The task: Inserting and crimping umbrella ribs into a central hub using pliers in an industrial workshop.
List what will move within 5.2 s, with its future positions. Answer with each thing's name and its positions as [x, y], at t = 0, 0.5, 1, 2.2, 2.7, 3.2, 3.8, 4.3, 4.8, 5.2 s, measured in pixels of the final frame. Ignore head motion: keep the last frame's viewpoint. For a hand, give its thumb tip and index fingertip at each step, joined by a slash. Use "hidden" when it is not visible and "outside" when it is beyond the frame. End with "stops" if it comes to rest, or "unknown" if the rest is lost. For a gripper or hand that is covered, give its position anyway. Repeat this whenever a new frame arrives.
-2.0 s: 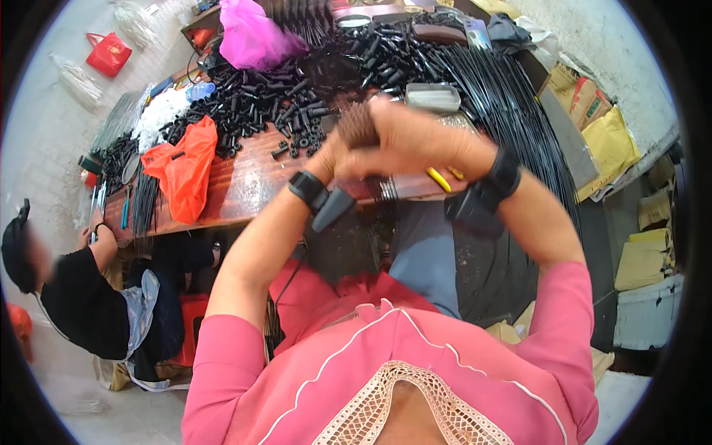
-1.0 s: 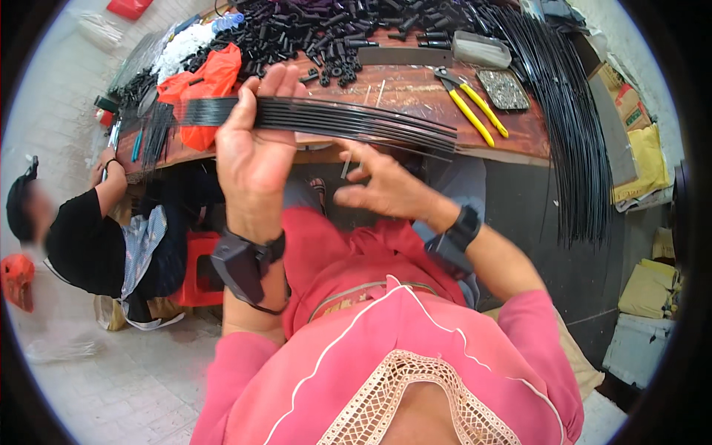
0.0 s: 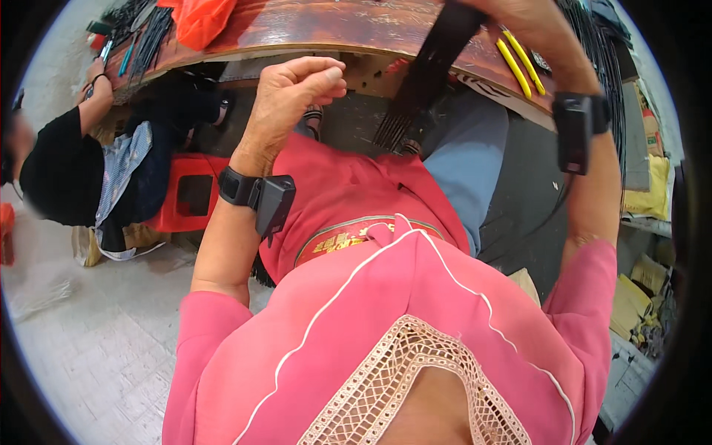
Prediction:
bundle of black umbrella ribs: [442, 47] [409, 42] [389, 51] [387, 162] [394, 155] [393, 146] [392, 145] [395, 146] stops
left hand: [334, 74]/[341, 66] [395, 156]/[407, 146] [288, 0]/outside [368, 70]/[371, 66] [356, 46]/[362, 49] [379, 50]/[385, 50] [377, 57]/[384, 56] [373, 57]/[378, 54] [368, 35]/[378, 39] outside
right hand: outside [384, 72]/[387, 69] [374, 78]/[369, 77] [370, 92]/[361, 111] [376, 83]/[366, 104] [378, 78]/[366, 97] [379, 77]/[367, 94] [382, 75]/[367, 86] [390, 79]/[379, 99] [395, 79]/[384, 99]

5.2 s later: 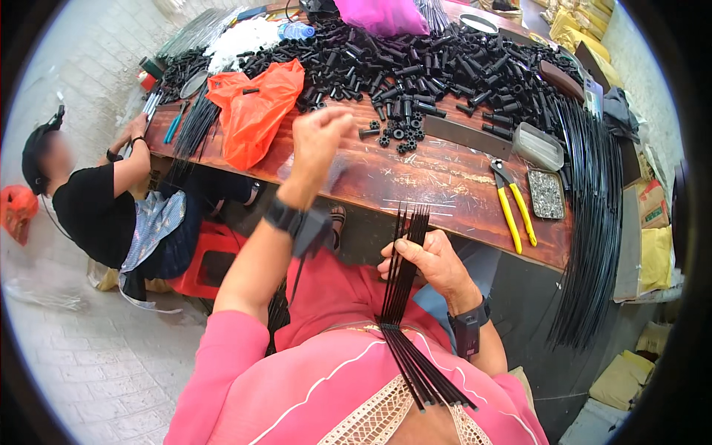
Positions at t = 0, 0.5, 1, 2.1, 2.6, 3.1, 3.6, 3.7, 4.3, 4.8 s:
small black notched hub: hidden hidden hidden [359, 122] [378, 170] [382, 194] stops
long black plastic runner hub: hidden hidden hidden hidden [352, 174] [357, 203] [354, 203] [354, 203] [355, 203] [351, 216]
left hand: [348, 117]/[354, 114] [369, 82]/[371, 81] [372, 84]/[382, 83] [361, 131]/[354, 127] [372, 165]/[375, 151] [376, 193]/[381, 173] [374, 197]/[382, 174] [374, 198]/[383, 174] [374, 202]/[383, 174] [378, 217]/[386, 183]

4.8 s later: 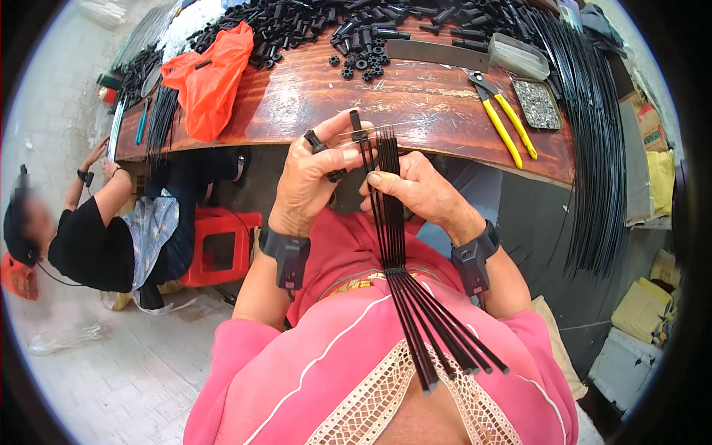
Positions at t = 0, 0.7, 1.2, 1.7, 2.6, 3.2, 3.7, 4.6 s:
small black notched hub: [357, 128] [354, 122] [354, 124] [355, 128] [353, 132] [361, 132] [361, 135] [372, 133]
long black plastic runner hub: [324, 156] [329, 150] [329, 156] [331, 159] [329, 165] [338, 162] stops
left hand: [352, 149]/[356, 113] [351, 127]/[356, 119] [347, 131]/[352, 119] [348, 135]/[352, 122] [341, 140]/[350, 128] [346, 140]/[360, 129] [345, 138]/[349, 113] [358, 139]/[355, 113]
right hand: [370, 177]/[364, 190] [372, 157]/[383, 177] [372, 156]/[374, 173] [374, 154]/[378, 174] [371, 164]/[371, 181] [378, 158]/[374, 177] [376, 164]/[378, 179] [377, 156]/[368, 129]

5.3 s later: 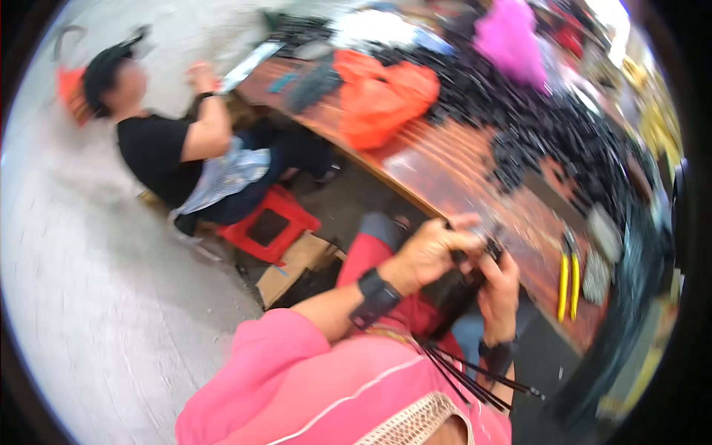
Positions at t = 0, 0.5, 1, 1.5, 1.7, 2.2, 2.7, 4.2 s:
small black notched hub: [493, 248] [492, 244] [490, 236] [486, 235] [485, 235] [484, 233] [484, 234] hidden
long black plastic runner hub: [455, 244] [478, 172] [504, 200] [498, 201] [498, 203] [496, 200] [496, 201] [496, 213]
left hand: [469, 238]/[474, 217] [491, 172]/[490, 161] [516, 198]/[516, 197] [500, 198]/[510, 194] [501, 198]/[509, 201] [502, 203]/[507, 194] [495, 202]/[510, 190] [484, 236]/[513, 198]

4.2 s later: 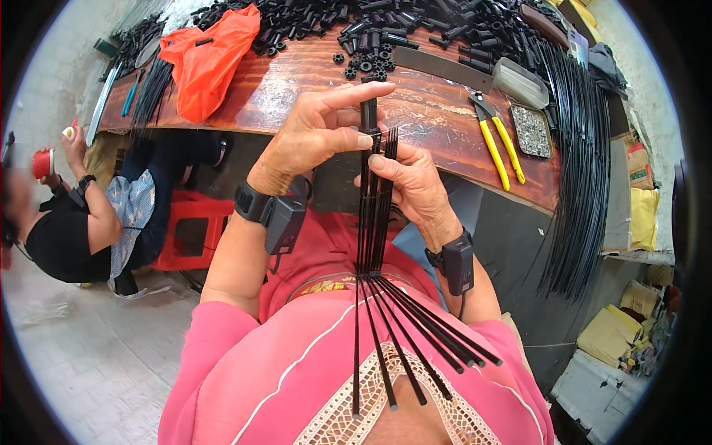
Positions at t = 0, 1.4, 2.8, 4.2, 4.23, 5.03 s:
bundle of black umbrella ribs: [372, 245] [378, 237] [353, 196] [339, 187] [339, 187] [332, 197]
long black plastic runner hub: [369, 111] [366, 108] [346, 85] [323, 89] [322, 90] [316, 90]
left hand: [366, 143]/[386, 86] [333, 130]/[331, 81] [353, 111]/[345, 101] [311, 116]/[318, 113] stops
right hand: [373, 160]/[364, 150] [373, 159]/[362, 152] [344, 140]/[341, 120] [343, 138]/[341, 156] [342, 139]/[340, 157] [332, 143]/[325, 157]

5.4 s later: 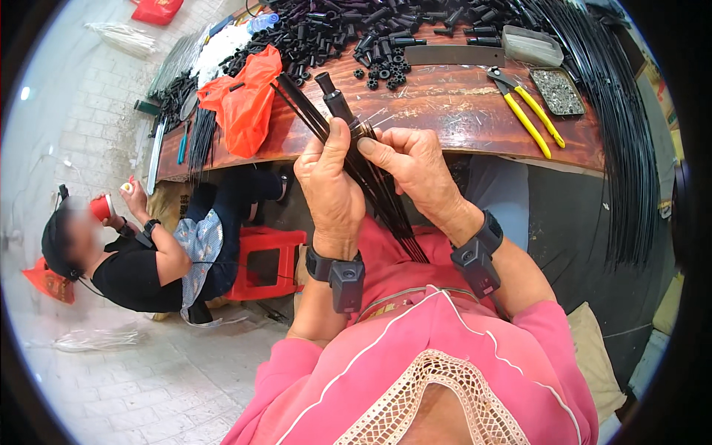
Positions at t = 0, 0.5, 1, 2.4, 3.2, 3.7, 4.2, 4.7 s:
bundle of black umbrella ribs: [377, 191] [375, 190] [378, 191] [363, 192] [367, 183] [367, 185] [367, 186] [367, 179]
long black plastic runner hub: [338, 106] [332, 103] [337, 102] [324, 106] [325, 103] [322, 107] [320, 107] [324, 100]
left hand: [335, 120]/[346, 122] [340, 119]/[349, 123] [335, 119]/[348, 122] [310, 122]/[344, 113] [309, 119]/[338, 113] [310, 122]/[337, 118] [306, 127]/[337, 115] [301, 119]/[339, 109]
right hand: [363, 144]/[360, 153] [360, 144]/[365, 158] [361, 148]/[364, 150] [347, 150]/[361, 156] [346, 148]/[362, 153] [352, 142]/[359, 153] stops

